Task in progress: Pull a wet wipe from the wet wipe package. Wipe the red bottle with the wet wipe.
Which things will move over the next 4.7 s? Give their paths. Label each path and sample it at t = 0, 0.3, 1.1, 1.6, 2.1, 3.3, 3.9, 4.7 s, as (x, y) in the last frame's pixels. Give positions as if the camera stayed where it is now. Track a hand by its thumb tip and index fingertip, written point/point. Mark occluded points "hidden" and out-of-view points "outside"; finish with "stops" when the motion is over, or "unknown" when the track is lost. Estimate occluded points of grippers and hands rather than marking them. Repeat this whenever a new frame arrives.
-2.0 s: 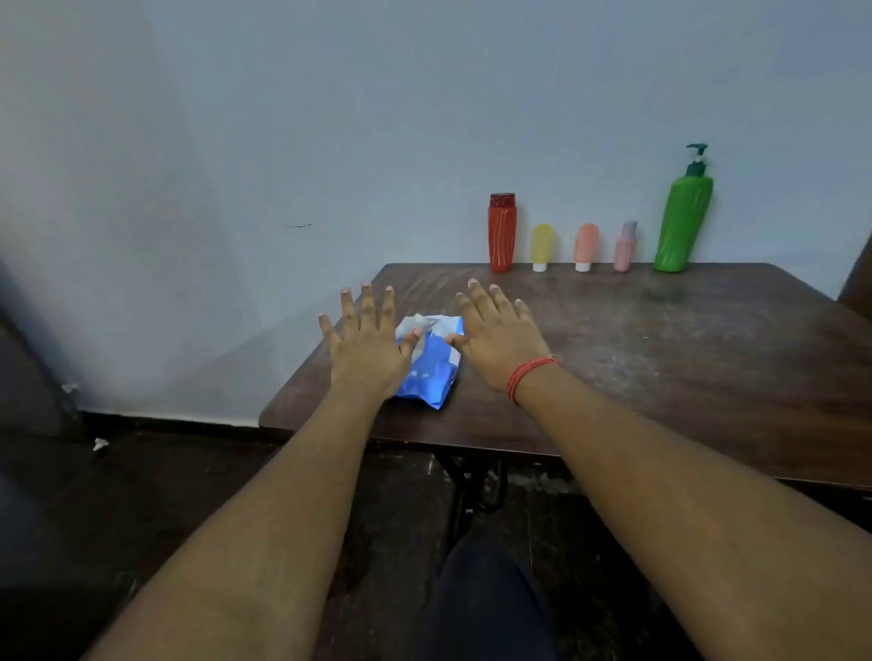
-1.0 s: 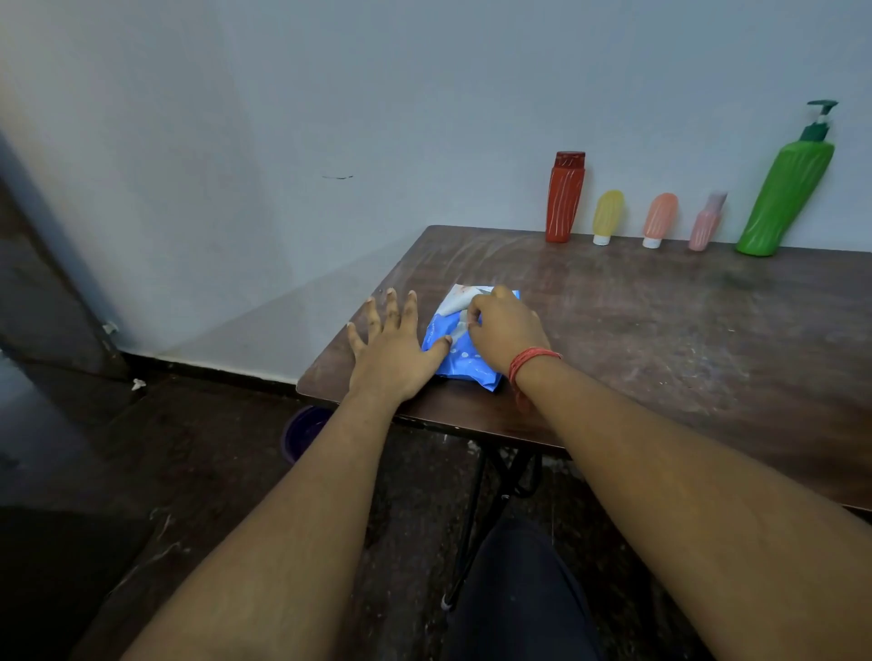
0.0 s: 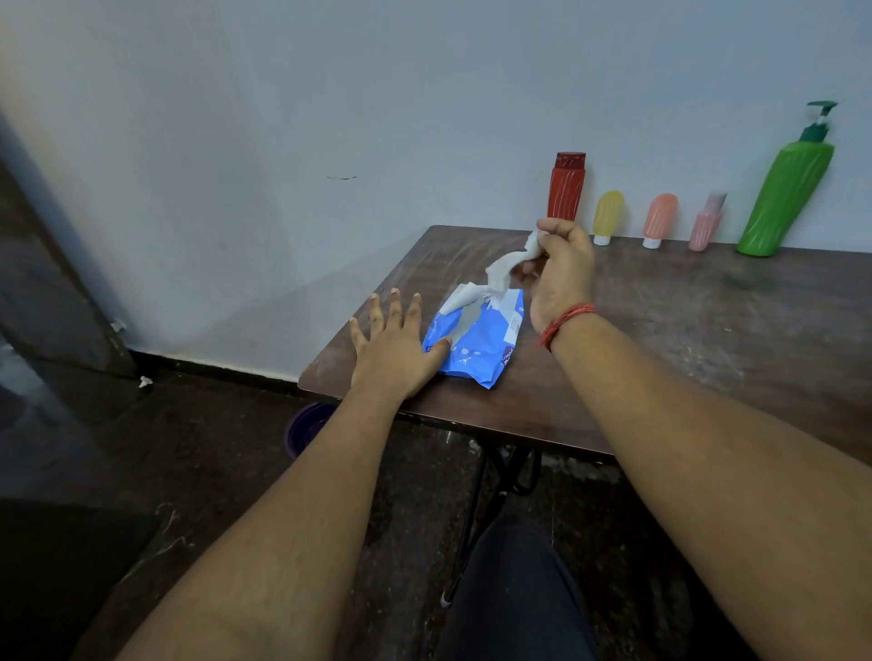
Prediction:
white wet wipe: (510, 264) (524, 273) (662, 248) (657, 291) (661, 281) (665, 272) (667, 253) (663, 250)
left hand: (446, 335)/(414, 293) (446, 327)/(414, 287) (655, 251)/(662, 258) (646, 278)/(651, 268) (636, 276)/(627, 244) (622, 251)/(615, 240) (577, 224)/(543, 210) (584, 217)/(559, 206)
right hand: (542, 248)/(537, 230) (559, 238)/(558, 227) (687, 245)/(694, 222) (674, 277)/(675, 263) (678, 281)/(689, 247) (681, 276)/(677, 256) (677, 270)/(684, 238) (679, 266)/(681, 237)

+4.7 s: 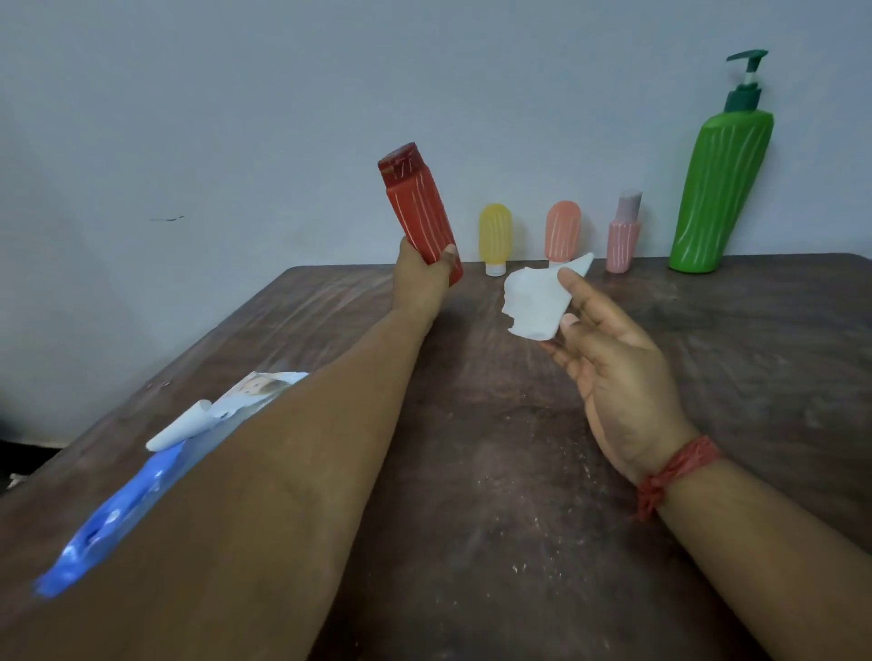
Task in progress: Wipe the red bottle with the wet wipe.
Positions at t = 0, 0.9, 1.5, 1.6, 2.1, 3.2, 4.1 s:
white wet wipe: (537, 298) (552, 242) (546, 250) (543, 252) (543, 243) (542, 279) (583, 267)
red bottle: (421, 214) (499, 311) (511, 316) (510, 317) (528, 325) (536, 324) (545, 327)
left hand: (450, 248)/(421, 234) (508, 335)/(487, 294) (519, 344)/(496, 296) (523, 342)/(499, 293) (534, 358)/(517, 298) (532, 356)/(511, 298) (539, 358)/(516, 302)
right hand: (562, 322)/(561, 275) (524, 317)/(539, 244) (553, 308)/(556, 261) (552, 311)/(549, 268) (554, 308)/(554, 248) (563, 319)/(555, 281) (611, 304)/(601, 251)

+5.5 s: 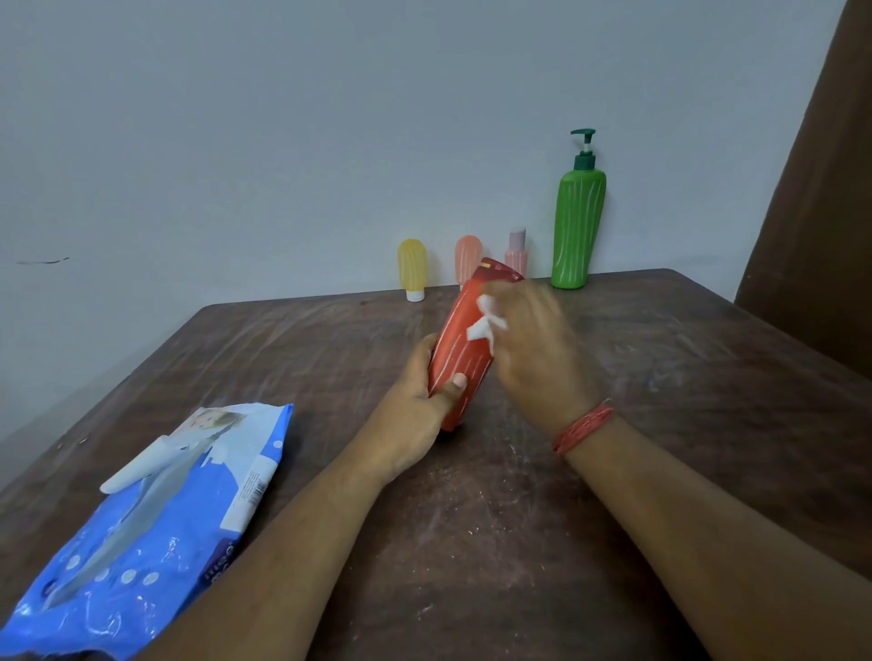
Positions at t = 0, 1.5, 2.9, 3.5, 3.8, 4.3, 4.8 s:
white wet wipe: (486, 323) (490, 299) (485, 283) (570, 276) (509, 256) (521, 269) (533, 281)
red bottle: (469, 342) (467, 345) (468, 338) (478, 335) stops
right hand: (499, 320)/(485, 298) (501, 321)/(491, 294) (518, 292)/(509, 252) (600, 277)/(592, 258) (532, 273)/(510, 248) (513, 294)/(512, 253) (514, 289)/(524, 249)

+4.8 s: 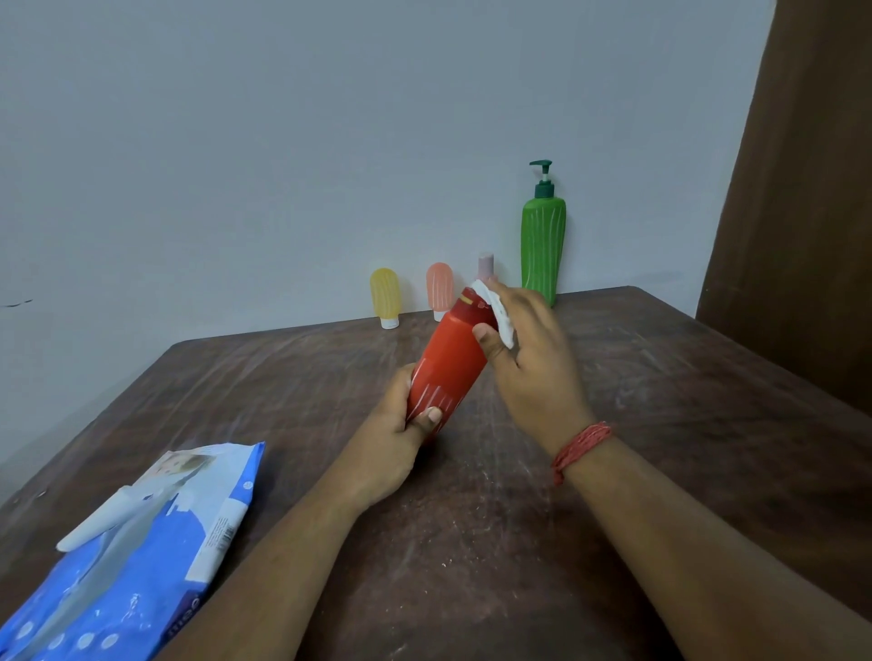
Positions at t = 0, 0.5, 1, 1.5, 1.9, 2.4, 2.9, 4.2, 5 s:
white wet wipe: (496, 311) (484, 325) (460, 332) (460, 301) (470, 310) (447, 325) (423, 352) (464, 326) (445, 377)
red bottle: (452, 360) (438, 361) (447, 365) (444, 364) (456, 364) (445, 366) (418, 352) (437, 362) (415, 353)
left hand: (444, 403)/(427, 354) (434, 399)/(420, 355) (440, 399)/(427, 355) (439, 396)/(425, 357) (448, 400)/(434, 358) (437, 396)/(427, 359) (421, 387)/(417, 361) (439, 392)/(433, 367) (416, 378)/(415, 360)
right hand: (477, 319)/(486, 280) (490, 325)/(485, 321) (475, 350)/(472, 349) (478, 338)/(463, 292) (489, 334)/(475, 296) (463, 346)/(456, 336) (453, 365)/(436, 349) (480, 340)/(470, 314) (441, 373)/(438, 340)

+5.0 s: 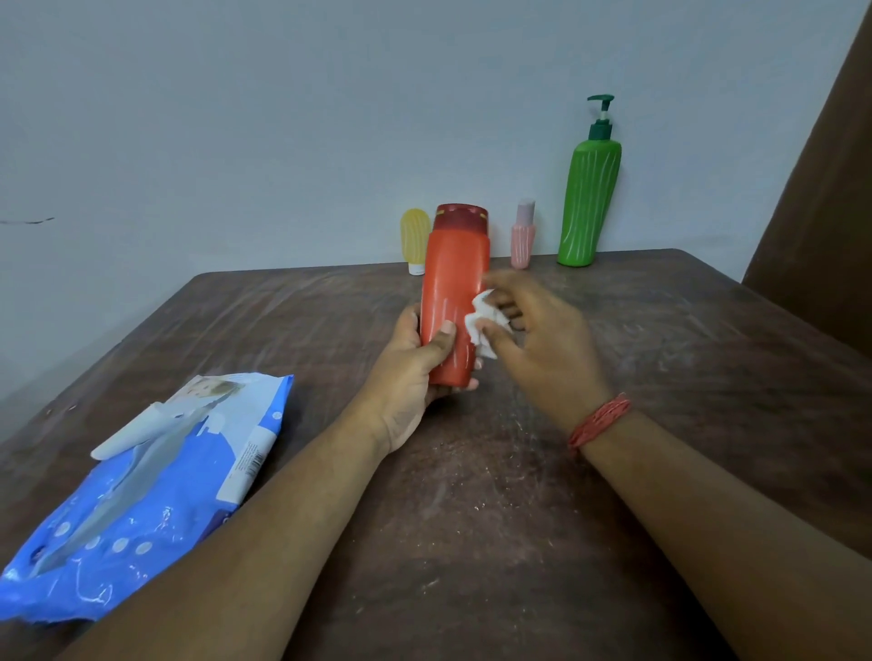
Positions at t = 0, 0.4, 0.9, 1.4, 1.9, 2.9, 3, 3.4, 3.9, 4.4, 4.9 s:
white wet wipe: (485, 322) (482, 326) (478, 298) (475, 294) (468, 298) (485, 288) (494, 283) (491, 286) (492, 300) (493, 330) (527, 306)
red bottle: (454, 294) (456, 297) (472, 307) (485, 305) (492, 304) (483, 303) (483, 304) (470, 301) (467, 304) (464, 303) (488, 311)
left hand: (454, 321)/(452, 303) (454, 321)/(456, 309) (471, 328)/(466, 308) (483, 337)/(468, 307) (486, 339)/(477, 301) (480, 333)/(466, 310) (480, 334)/(467, 311) (467, 328)/(461, 310) (460, 327)/(462, 317) (457, 327)/(460, 315) (476, 339)/(472, 319)
right hand: (481, 317)/(481, 282) (484, 313)/(479, 309) (496, 309)/(482, 291) (494, 315)/(474, 293) (491, 332)/(466, 305) (497, 312)/(479, 279) (506, 301)/(493, 270) (502, 309)/(492, 279) (504, 319)/(495, 312) (491, 319)/(488, 309) (515, 284)/(525, 297)

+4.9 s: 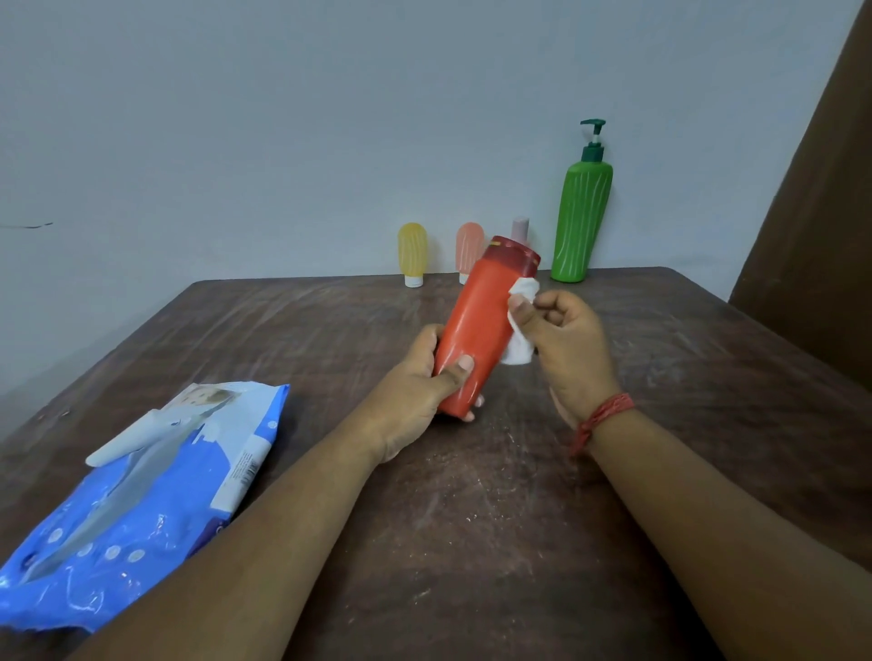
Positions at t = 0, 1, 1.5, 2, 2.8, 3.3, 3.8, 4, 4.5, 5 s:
white wet wipe: (520, 322) (498, 344) (444, 318) (453, 338) (450, 338) (442, 335) (443, 331) (432, 349) (420, 360) (431, 348)
red bottle: (482, 326) (475, 327) (453, 315) (467, 325) (451, 321) (442, 311) (437, 314) (434, 312) (462, 310) (452, 318)
left hand: (470, 353)/(467, 333) (467, 352)/(462, 332) (406, 312)/(446, 323) (399, 304)/(472, 322) (382, 305)/(457, 313) (394, 305)/(458, 337) (392, 307)/(448, 331) (388, 306)/(444, 328) (386, 303)/(452, 309) (370, 306)/(456, 317)
right hand: (509, 300)/(518, 312) (481, 329)/(499, 332) (466, 341)/(451, 320) (466, 347)/(447, 298) (455, 348)/(446, 333) (462, 349)/(439, 331) (458, 352)/(447, 344) (450, 364)/(439, 361) (430, 360)/(416, 353) (433, 360)/(419, 346)

